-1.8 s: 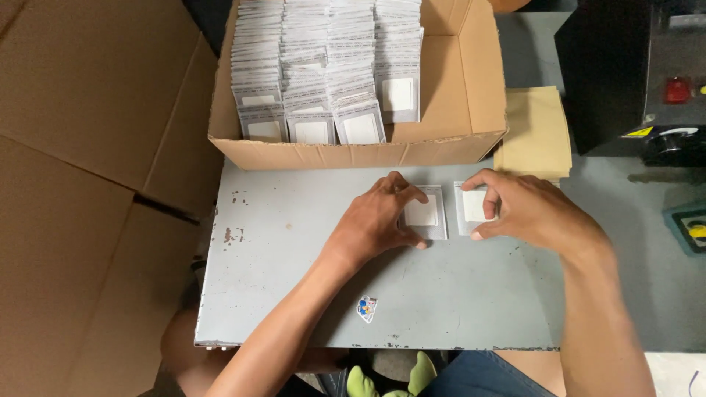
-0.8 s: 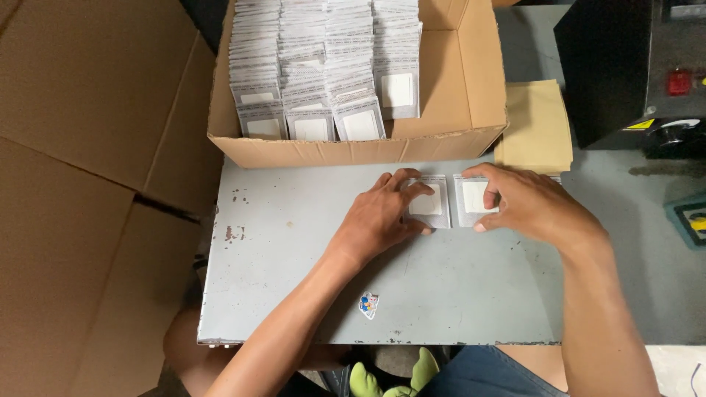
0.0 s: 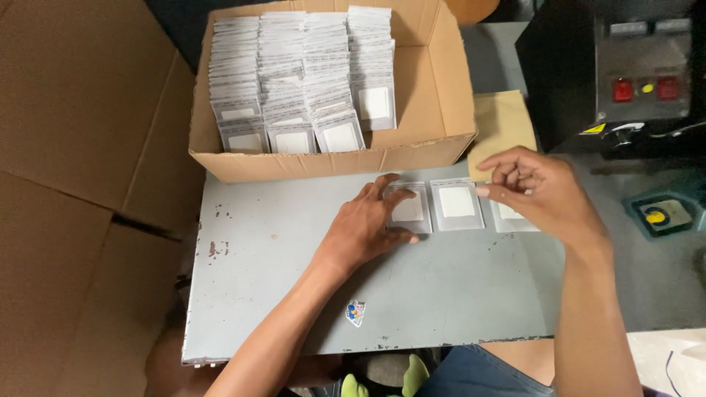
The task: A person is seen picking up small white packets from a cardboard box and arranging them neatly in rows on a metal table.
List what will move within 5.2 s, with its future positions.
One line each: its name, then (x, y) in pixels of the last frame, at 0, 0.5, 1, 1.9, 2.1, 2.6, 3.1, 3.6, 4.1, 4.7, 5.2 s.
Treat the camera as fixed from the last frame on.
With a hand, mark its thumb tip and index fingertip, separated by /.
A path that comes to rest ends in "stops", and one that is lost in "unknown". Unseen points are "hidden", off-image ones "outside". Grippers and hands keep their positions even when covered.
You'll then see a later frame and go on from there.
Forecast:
left hand: (414, 242)/(409, 196) (417, 241)/(411, 193) (411, 241)/(410, 194) (415, 242)/(409, 191) (409, 244)/(409, 190) (408, 240)/(409, 193) (405, 240)/(406, 194) (422, 226)/(407, 184) (262, 153)/(253, 126) (268, 144)/(261, 130) (271, 152)/(262, 138)
right hand: (479, 194)/(479, 171) (525, 212)/(531, 182) (498, 188)/(494, 140) (500, 178)/(501, 131) (519, 178)/(514, 147) (522, 237)/(519, 205) (522, 237)/(519, 206) (491, 238)/(490, 210) (370, 142)/(374, 120) (352, 147)/(357, 137) (352, 138)/(352, 113)

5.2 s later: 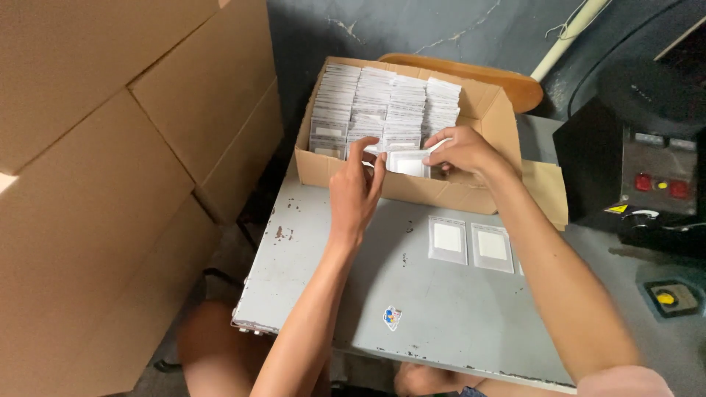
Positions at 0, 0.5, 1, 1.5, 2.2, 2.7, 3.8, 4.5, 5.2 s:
white packet in clear sleeve: (409, 165) (446, 195) (457, 231) (458, 222) (458, 196) (476, 194) (469, 215) (465, 206) (460, 256)
left hand: (381, 156)/(376, 145) (434, 183)/(426, 170) (463, 207)/(461, 210) (452, 193)/(457, 203) (456, 194)/(448, 208) (468, 212)/(457, 220) (460, 202)/(447, 214) (462, 202)/(450, 210) (477, 212)/(473, 225)
right hand: (427, 167)/(428, 150) (466, 189)/(465, 174) (472, 210)/(471, 207) (469, 218)/(472, 220) (480, 198)/(471, 215) (485, 197)/(485, 204) (475, 221)/(472, 220) (484, 208)/(482, 218) (475, 230)/(478, 215)

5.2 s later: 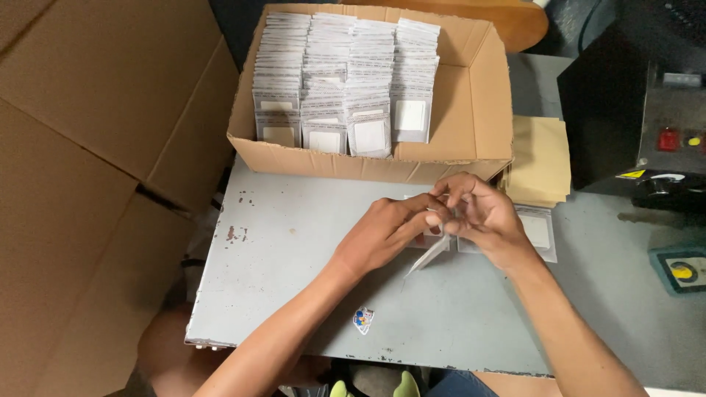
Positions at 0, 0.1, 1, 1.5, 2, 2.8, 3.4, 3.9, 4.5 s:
white packet in clear sleeve: (431, 253) (432, 247) (435, 254) (437, 217) (444, 179) (441, 181) (438, 188) (426, 201) (424, 207)
left hand: (441, 210)/(441, 221) (449, 226)/(437, 224) (418, 227)/(419, 211) (424, 213)/(416, 218) (423, 210)/(423, 204) (426, 207)/(412, 200) (424, 215)/(407, 218) (422, 202)/(409, 208) (416, 212)/(404, 217)
right hand: (445, 225)/(451, 203) (440, 220)/(449, 203) (440, 236)/(435, 219) (439, 227)/(436, 185) (444, 202)/(437, 192) (447, 201)/(426, 198) (432, 212)/(431, 189) (428, 226)/(428, 199) (427, 216)/(423, 192)

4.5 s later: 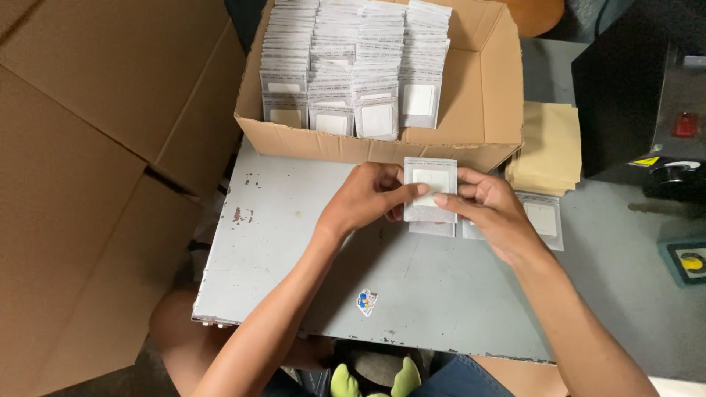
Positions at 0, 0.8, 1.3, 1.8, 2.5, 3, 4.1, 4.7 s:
white packet in clear sleeve: (431, 228) (431, 228) (431, 228) (433, 209) (435, 205) (436, 206) (435, 206) (425, 221)
white packet in clear sleeve: (430, 190) (429, 192) (385, 198) (379, 202) (381, 201) (383, 201) (386, 201) (376, 217)
left hand: (423, 194)/(410, 200) (421, 192)/(405, 200) (377, 196)/(367, 199) (370, 195)/(347, 190) (381, 231)/(387, 184) (382, 231)/(390, 182) (385, 233)/(392, 185) (404, 190)/(396, 161)
right hand: (433, 198)/(430, 175) (433, 206)/(429, 183) (444, 199)/(442, 182) (439, 225)/(433, 190) (434, 236)/(430, 192) (442, 236)/(436, 190) (443, 239)/(437, 191) (497, 182)/(499, 167)

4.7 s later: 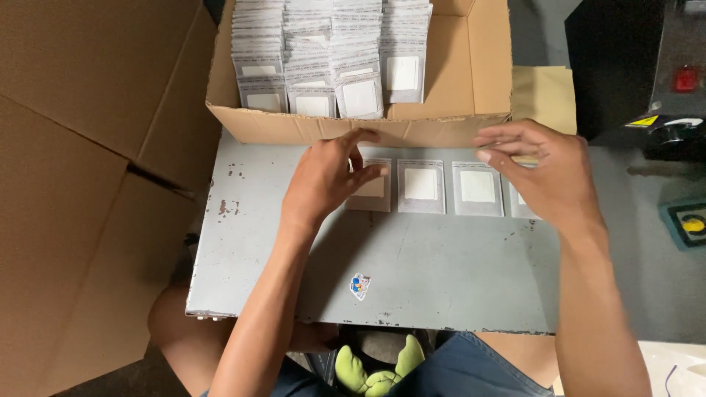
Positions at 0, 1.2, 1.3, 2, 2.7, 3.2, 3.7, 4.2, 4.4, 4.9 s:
white packet in clear sleeve: (360, 97) (360, 97) (360, 97) (372, 87) (406, 163) (419, 185) (417, 184) (422, 164) (419, 151) (414, 140)
left hand: (387, 170)/(377, 140) (275, 112)/(262, 85) (273, 113)/(262, 86) (270, 110)/(263, 86) (389, 149)/(384, 145) (403, 168)/(408, 166) (404, 164)/(404, 178) (405, 164)/(398, 169) (401, 148)/(394, 156) (403, 146)/(394, 146)
right hand: (482, 155)/(484, 138) (422, 96)/(425, 81) (385, 100)/(390, 88) (382, 88)/(386, 78) (427, 156)/(430, 152) (427, 167)/(430, 167) (425, 165)/(428, 165) (449, 144)/(446, 148) (414, 170)/(420, 167) (442, 154)/(438, 139)

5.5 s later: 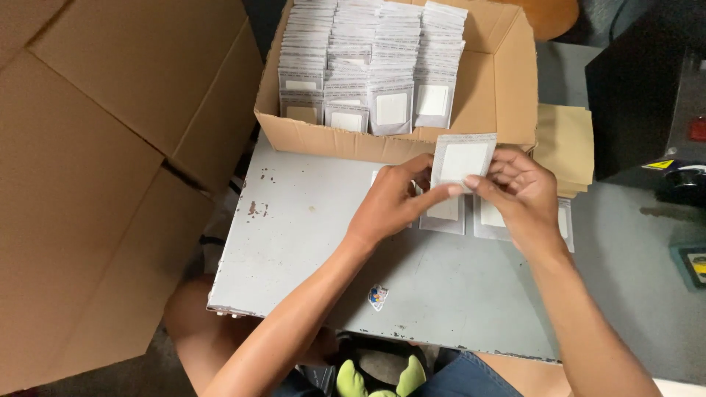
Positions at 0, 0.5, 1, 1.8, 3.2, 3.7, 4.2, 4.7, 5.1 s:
white packet in clear sleeve: (462, 163) (463, 158) (463, 167) (466, 182) (467, 153) (468, 158) (461, 163) (468, 163) (470, 167)
left hand: (455, 192)/(444, 178) (453, 187)/(447, 159) (454, 180)/(446, 177) (453, 199)/(454, 215) (447, 184)/(442, 146) (449, 181)/(441, 146) (444, 173)/(438, 148) (450, 185)/(444, 154) (458, 182)/(442, 166)
right hand: (465, 178)/(479, 159) (462, 178)/(463, 165) (459, 182)/(467, 175) (456, 196)/(466, 173) (465, 178)/(471, 156) (462, 179)/(472, 160) (451, 187)/(460, 169) (469, 171)/(471, 169) (453, 189)/(462, 165)

